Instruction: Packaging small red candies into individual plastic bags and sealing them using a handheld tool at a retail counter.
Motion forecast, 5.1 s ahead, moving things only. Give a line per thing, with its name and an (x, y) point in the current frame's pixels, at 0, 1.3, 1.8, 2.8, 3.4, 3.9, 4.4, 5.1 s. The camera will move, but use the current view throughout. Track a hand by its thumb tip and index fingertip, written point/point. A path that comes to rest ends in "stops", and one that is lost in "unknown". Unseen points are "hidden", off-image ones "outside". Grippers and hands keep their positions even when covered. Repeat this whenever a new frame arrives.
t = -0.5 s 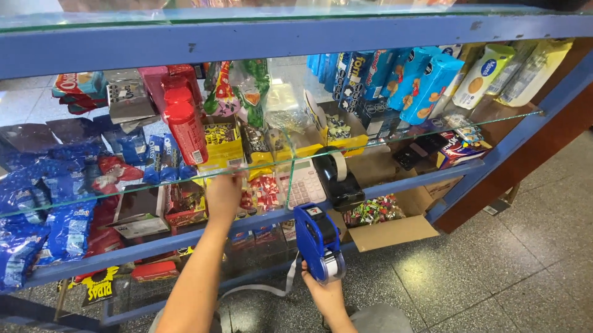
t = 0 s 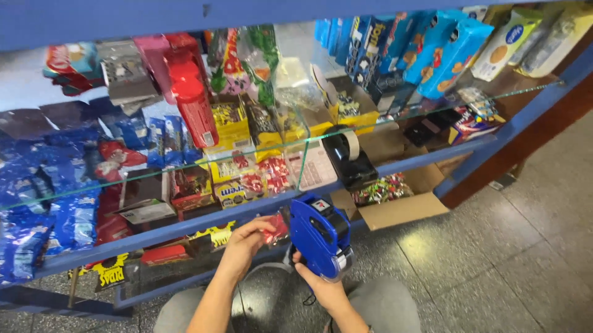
blue price label gun: (320, 236) (302, 241) (283, 249) hidden (282, 286) (293, 249) (297, 247) (288, 248)
small red candy packet: (274, 228) (253, 223) (254, 218) hidden hidden hidden hidden hidden
small red candy packet: (252, 183) (252, 183) (252, 183) (252, 183) (245, 200) (239, 215) (245, 225) (254, 220)
left hand: (264, 234)/(274, 230) (242, 217)/(251, 216) (245, 217)/(260, 213) (386, 224)/(378, 221) (257, 212)/(259, 192) (238, 218)/(239, 208) (233, 219)/(250, 212) (242, 219)/(258, 199)
right hand: (297, 264)/(297, 253) (291, 273)/(295, 266) (278, 280)/(283, 279) (299, 321)/(298, 309) (298, 312)/(303, 302) (293, 282)/(296, 262) (290, 279)/(293, 262) (284, 283)/(286, 285)

